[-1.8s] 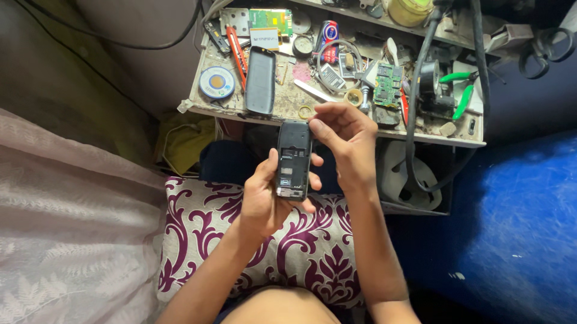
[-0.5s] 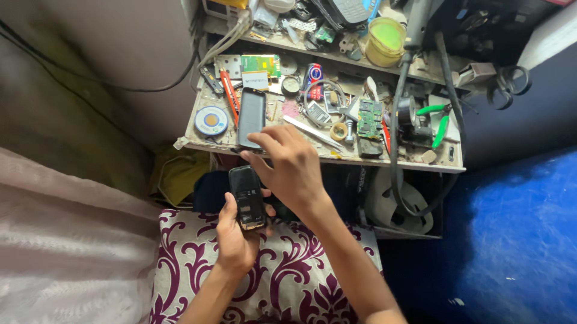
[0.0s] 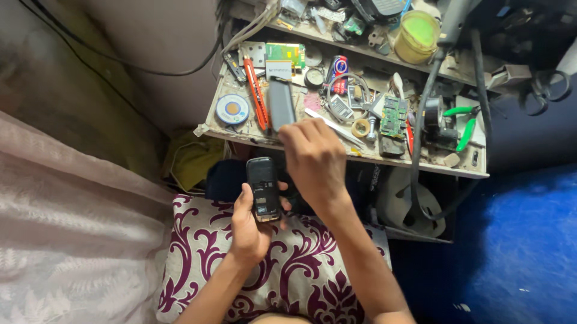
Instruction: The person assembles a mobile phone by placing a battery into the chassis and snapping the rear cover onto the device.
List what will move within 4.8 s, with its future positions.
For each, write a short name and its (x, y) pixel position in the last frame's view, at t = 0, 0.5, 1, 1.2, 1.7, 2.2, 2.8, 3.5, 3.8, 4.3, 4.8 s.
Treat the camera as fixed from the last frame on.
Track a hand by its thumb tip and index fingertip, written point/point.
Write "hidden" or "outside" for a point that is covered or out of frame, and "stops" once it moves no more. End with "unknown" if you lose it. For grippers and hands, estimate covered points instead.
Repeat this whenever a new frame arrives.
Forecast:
black mobile phone body: (263, 189) (266, 188) (267, 189) (264, 190) (270, 176) (278, 171) (289, 190) (303, 148) (296, 151) (298, 151) (313, 143)
dark phone rear cover: (281, 106) (338, 105) (310, 107) (304, 105) (321, 116) (338, 126) (295, 121) (307, 127) stops
black-labelled phone battery: (339, 108) (339, 108) (339, 108) (339, 108) (339, 108) (339, 108) (339, 108) (339, 108) (336, 109) (360, 97) (373, 112)
left hand: (241, 184)/(271, 177) (243, 182)/(273, 175) (245, 183)/(273, 178) (248, 184)/(273, 180) (243, 172)/(278, 165) (251, 165)/(288, 159) (267, 183)/(297, 180) (269, 141)/(312, 130) (262, 146)/(303, 132) (265, 145)/(305, 131) (266, 138)/(315, 115)
right hand: (283, 134)/(283, 134) (329, 128)/(331, 124) (301, 132)/(301, 133) (281, 134)/(274, 121) (330, 114)/(328, 96) (359, 136)/(350, 104) (293, 133)/(297, 106) (339, 113)/(345, 99) (335, 115)/(347, 108) (357, 100)/(361, 90) (364, 117)/(378, 105)

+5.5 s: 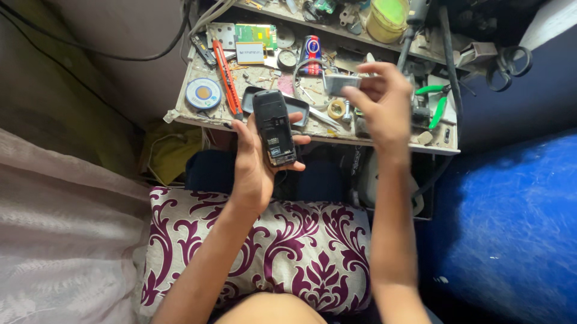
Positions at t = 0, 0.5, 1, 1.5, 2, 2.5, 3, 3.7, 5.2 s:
black mobile phone body: (274, 128) (261, 129) (285, 157) (283, 157) (286, 160) (285, 160) (290, 162) (291, 163) (297, 170)
black-labelled phone battery: (342, 85) (306, 80) stops
grey and black phone battery: (328, 76) (328, 76) (328, 76) (328, 76) (332, 72) (364, 44) (367, 47) (416, 57) (333, 82)
left hand: (232, 123)/(275, 101) (223, 127)/(263, 105) (258, 151)/(289, 135) (255, 151)/(287, 135) (258, 153)/(290, 138) (259, 153)/(291, 139) (264, 155)/(294, 141) (264, 155)/(297, 143) (279, 160)/(303, 152)
right hand: (347, 91)/(359, 70) (361, 69)/(366, 51) (344, 96)/(344, 87) (340, 91)/(325, 60) (333, 93)/(328, 50) (355, 50)/(362, 37) (363, 57)/(376, 59) (412, 71)/(430, 52) (401, 134)/(411, 124)

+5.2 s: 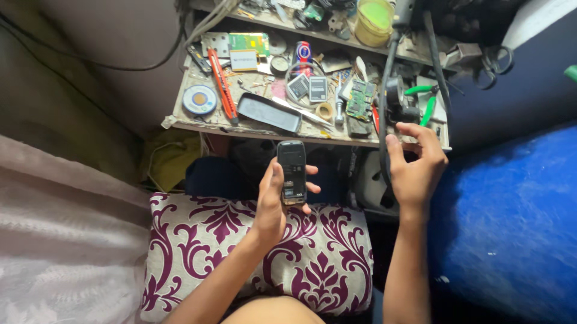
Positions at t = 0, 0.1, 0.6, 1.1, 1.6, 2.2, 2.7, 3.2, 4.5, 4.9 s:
black mobile phone body: (291, 173) (291, 172) (288, 173) (282, 180) (284, 179) stops
green circuit board with black chips: (360, 99) (360, 99) (360, 99) (360, 99) (360, 99) (360, 99) (360, 99) (359, 92) (388, 55) (367, 94)
left hand: (273, 163)/(297, 155) (272, 164)/(296, 156) (270, 166)/(294, 158) (264, 171)/(289, 168) (267, 171)/(296, 173) (273, 176)/(297, 169) (276, 176)/(299, 170) (275, 176)/(298, 170) (273, 176)/(296, 174) (273, 175)/(296, 175)
right hand: (391, 134)/(400, 124) (391, 130)/(400, 119) (373, 124)/(379, 125) (315, 178)/(322, 193) (323, 168)/(329, 187) (315, 89)/(327, 79) (364, 91)/(375, 72) (345, 110)/(351, 71) (383, 51)/(379, 37) (364, 94)/(359, 75)

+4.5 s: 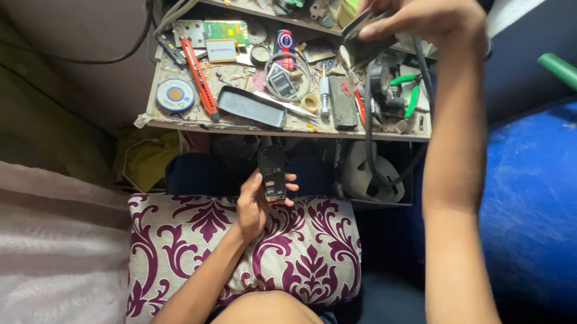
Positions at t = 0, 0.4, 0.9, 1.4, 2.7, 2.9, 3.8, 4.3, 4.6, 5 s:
black mobile phone body: (272, 174) (272, 172) (274, 175) (275, 175) (268, 146) (267, 146) (271, 147) (261, 147) stops
green circuit board with black chips: (368, 40) (348, 82) (339, 86) (336, 82) stops
worn white phone battery: hidden hidden hidden hidden (314, 159) (314, 156) (322, 127) (277, 133) (280, 150) (269, 145)
left hand: (256, 171)/(279, 168) (256, 170)/(279, 168) (258, 173)/(281, 172) (259, 173)/(282, 171) (256, 152)/(276, 139) (255, 152)/(274, 138) (258, 153)/(278, 138) (251, 152)/(269, 135) (245, 151)/(268, 141) (244, 149)/(267, 141)
right hand: (364, 37)/(358, 22) (345, 82)/(339, 62) (342, 95)/(327, 72) (379, 121)/(380, 103) (319, 167)/(316, 148) (320, 164)/(320, 149) (323, 123)/(318, 96) (300, 145)/(290, 130) (285, 141)/(284, 123) (274, 139)/(273, 126)

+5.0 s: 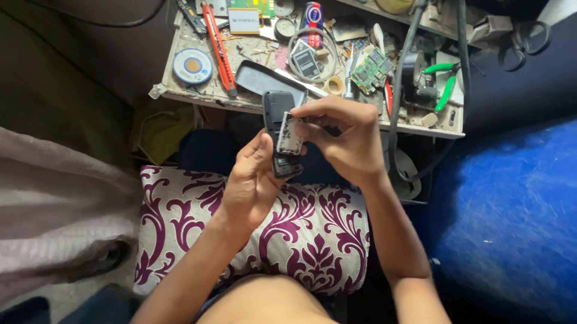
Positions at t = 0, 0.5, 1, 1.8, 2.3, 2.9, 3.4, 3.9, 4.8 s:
worn white phone battery: (290, 134) (293, 138) (289, 144) (293, 148) (282, 149) (280, 147) (279, 148) (284, 142) (283, 135)
left hand: (263, 136)/(288, 130) (267, 136)/(289, 128) (267, 138)/(284, 127) (278, 142)/(296, 126) (275, 139)/(286, 123) (272, 134)/(275, 120) (288, 159)/(283, 117) (275, 134)/(288, 114) (267, 134)/(284, 119)
right hand: (297, 128)/(298, 114) (302, 131)/(293, 114) (292, 139)/(285, 120) (293, 152)/(295, 130) (289, 143)/(293, 122) (287, 129)/(291, 116) (289, 129)/(292, 115) (285, 129)/(298, 100) (297, 152)/(286, 136)

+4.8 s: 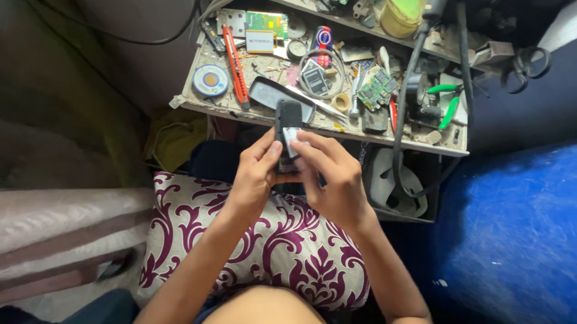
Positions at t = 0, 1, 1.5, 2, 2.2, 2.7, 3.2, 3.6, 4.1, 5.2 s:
black mobile phone body: (288, 135) (299, 143) (299, 140) (313, 137) (315, 144) (303, 142) (299, 137) (299, 141) (302, 140) (317, 139)
worn white phone battery: (292, 141) (302, 154) (300, 153) (312, 148) (314, 156) (301, 160) (297, 147) (302, 159) (307, 151) (323, 155)
left hand: (277, 140)/(294, 127) (283, 147)/(299, 134) (287, 146)/(300, 130) (305, 152)/(310, 128) (308, 150)/(315, 144) (303, 149)/(307, 139) (299, 153)/(301, 126) (284, 144)/(302, 131) (287, 144)/(304, 128) (299, 154)/(313, 124)
right hand: (304, 158)/(295, 142) (306, 152)/(306, 134) (305, 152)/(303, 131) (309, 151)/(337, 113) (300, 164)/(318, 115) (310, 143)/(314, 129) (303, 164)/(310, 127) (306, 167)/(316, 146) (314, 147)/(322, 135) (331, 149)/(336, 128)

